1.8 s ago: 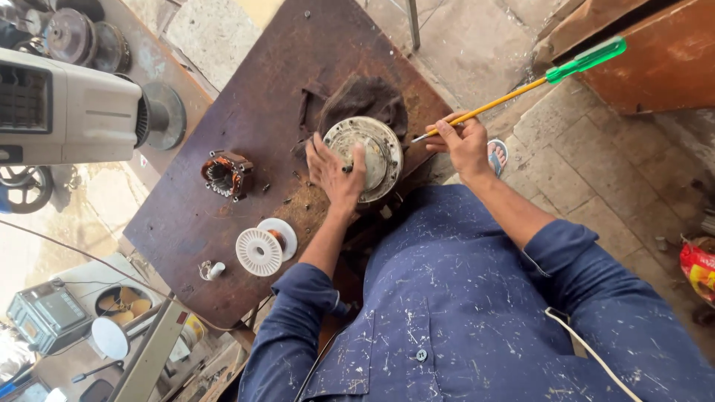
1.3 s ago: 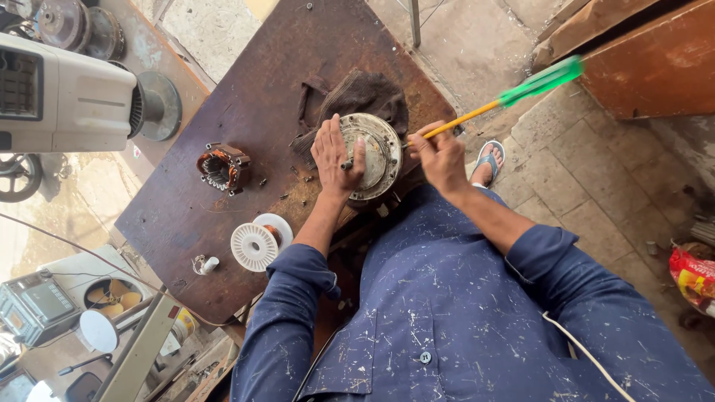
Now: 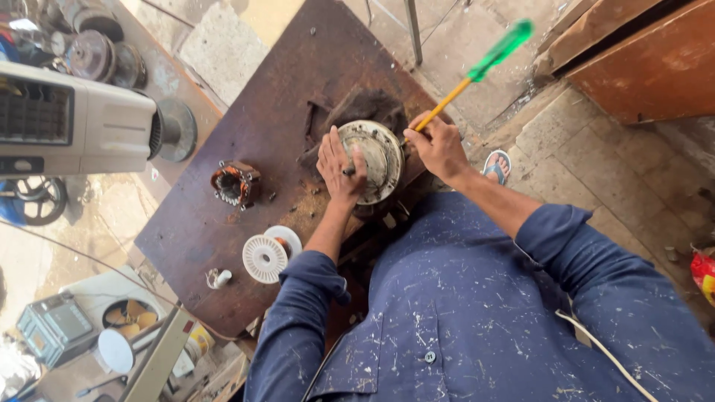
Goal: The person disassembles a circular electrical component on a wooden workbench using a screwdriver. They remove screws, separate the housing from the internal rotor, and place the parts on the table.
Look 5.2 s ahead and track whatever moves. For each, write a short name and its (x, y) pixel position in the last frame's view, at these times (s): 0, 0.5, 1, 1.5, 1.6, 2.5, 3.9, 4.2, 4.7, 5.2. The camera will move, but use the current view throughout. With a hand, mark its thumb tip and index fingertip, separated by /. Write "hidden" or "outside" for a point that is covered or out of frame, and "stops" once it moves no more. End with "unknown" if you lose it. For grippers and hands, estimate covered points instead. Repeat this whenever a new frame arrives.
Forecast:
green-handled yellow screwdriver: (467, 82) (478, 102) (518, 122) (496, 98) (515, 121) (511, 121) (507, 113) (497, 85) (480, 136) (515, 124)
left hand: (355, 148)/(328, 127) (359, 149)/(338, 123) (365, 149)/(332, 126) (360, 150)/(331, 130) (363, 150)/(325, 136) (368, 150)/(336, 125) (361, 148)/(333, 126) (365, 147)/(331, 130) (363, 141)/(341, 114) (369, 145)/(337, 119)
right hand: (410, 135)/(413, 133) (414, 134)/(418, 132) (441, 141)/(440, 139) (421, 138)/(423, 137) (434, 136)/(433, 136) (436, 148)/(436, 148) (425, 144)/(427, 144) (426, 132)/(428, 131) (421, 144)/(425, 145) (442, 146)/(442, 144)

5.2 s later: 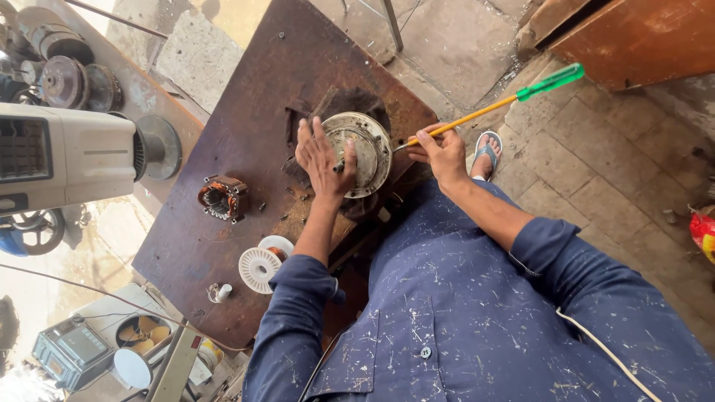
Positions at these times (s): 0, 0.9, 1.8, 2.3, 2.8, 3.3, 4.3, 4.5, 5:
green-handled yellow screwdriver: (495, 106) (430, 107) (480, 101) (452, 111) (491, 113) (466, 84) (495, 105) (490, 107) (500, 115)
left hand: (349, 143)/(313, 120) (342, 142)/(312, 125) (344, 137)/(311, 118) (340, 139)/(315, 117) (349, 143)/(316, 114) (345, 140)/(320, 117) (351, 136)/(300, 119) (351, 128)/(310, 111) (349, 129)/(313, 115)
right hand: (424, 136)/(424, 134) (395, 136)/(398, 132) (405, 132)/(407, 131) (397, 146)/(402, 144) (423, 140)/(423, 138) (407, 132)/(410, 131) (423, 133)/(422, 131) (420, 132)/(418, 129) (428, 131)/(428, 128)

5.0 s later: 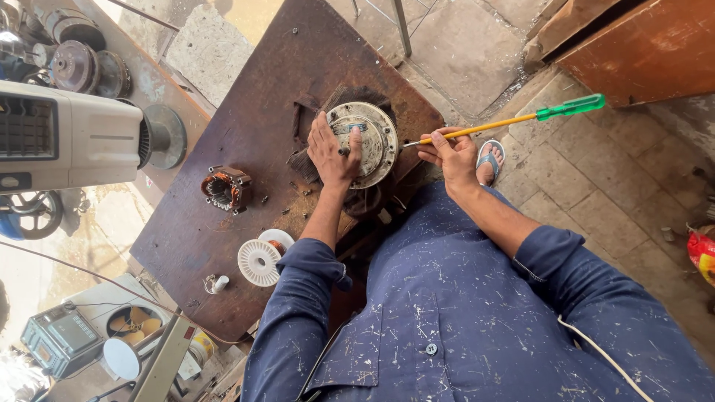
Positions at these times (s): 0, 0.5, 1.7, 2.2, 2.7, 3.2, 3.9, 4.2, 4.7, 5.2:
green-handled yellow screwdriver: (509, 122) (470, 89) (322, 146) (330, 185) stops
round fan motor housing with copper windings and shaft: (356, 145) (342, 156) (300, 204) (284, 239) (286, 239) (297, 243) (311, 247) (307, 241) (314, 233) (316, 235)
round beige motor cover: hidden hidden (342, 171) (339, 176) (343, 177) (356, 173) (355, 179) (351, 174) (356, 169) (360, 169)
left hand: (355, 129)/(319, 112) (341, 134)/(311, 119) (306, 190)/(319, 188) (308, 208)/(323, 212) (307, 210)/(320, 214) (324, 202)/(332, 205) (326, 203)/(334, 204) (320, 205)/(331, 207) (322, 198)/(336, 201) (320, 198)/(335, 203)
right hand: (435, 134)/(435, 131) (405, 129)/(409, 125) (352, 129)/(360, 132) (342, 131)/(356, 132) (350, 125)/(364, 131) (344, 135)/(356, 139) (348, 144)/(349, 143) (352, 129)/(364, 127) (347, 122)/(370, 125) (356, 121)/(377, 127)

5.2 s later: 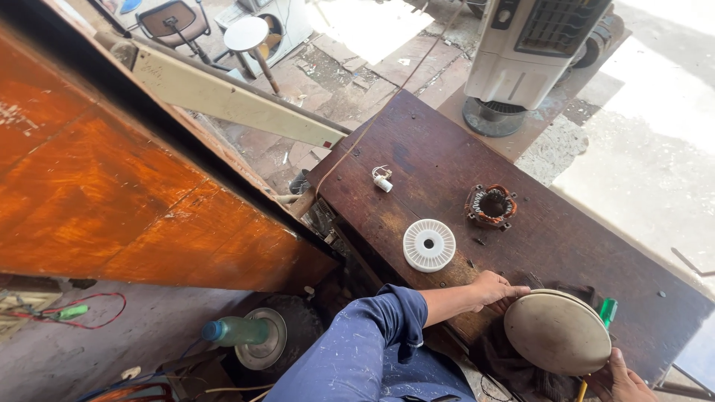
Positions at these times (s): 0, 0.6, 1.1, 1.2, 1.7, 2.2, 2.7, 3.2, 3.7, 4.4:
round fan motor housing with copper windings and shaft: (560, 325) (560, 320) (576, 301) (576, 301) (576, 301) (576, 301) (576, 301) (576, 301) (576, 301) (613, 332)
round beige motor cover: (556, 334) (556, 329) (551, 312) (556, 310) (543, 347) (541, 302) (506, 267) (461, 175) (469, 176) (501, 180)
left hand: (526, 290)/(513, 300) (526, 286)/(513, 298) (520, 265)/(512, 280) (515, 260)/(509, 270) (502, 291)/(490, 309) (479, 265)/(492, 277) (456, 260)/(470, 267) (424, 196)/(430, 191) (435, 184)/(433, 184) (444, 226)/(429, 209)
right hand: (617, 343)/(594, 354) (615, 338)/(597, 353) (610, 322)/(601, 335) (610, 333)/(603, 341) (572, 393)/(556, 387) (569, 341)/(548, 318) (555, 314)/(523, 297) (543, 322)/(523, 313) (549, 351)/(628, 364) (539, 330)/(623, 329)

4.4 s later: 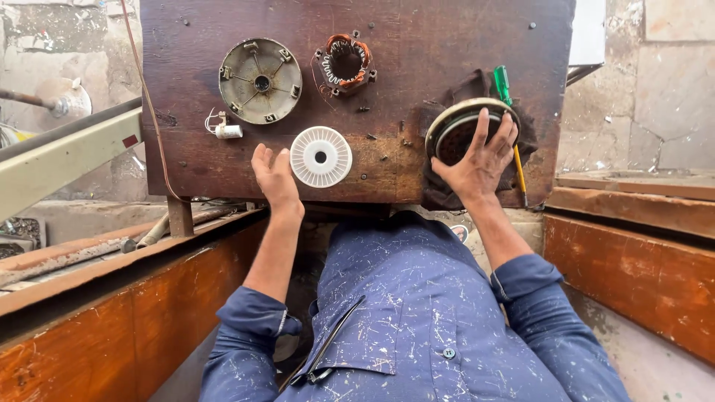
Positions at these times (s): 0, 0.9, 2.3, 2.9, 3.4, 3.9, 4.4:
round fan motor housing with copper windings and shaft: (471, 134) (474, 145) (450, 183) (450, 184) (445, 185) (448, 191) (441, 197)
left hand: (284, 150)/(261, 143) (446, 114)/(437, 133) (401, 154)/(422, 181) (402, 155)/(428, 175) (401, 154)/(424, 175) (413, 169)/(419, 186) (370, 178)/(433, 159)
right hand: (434, 163)/(487, 113) (521, 144)/(512, 135) (509, 188)/(489, 177) (510, 186)/(490, 176) (503, 192)/(488, 179) (510, 192)/(488, 187) (440, 249)/(470, 212)

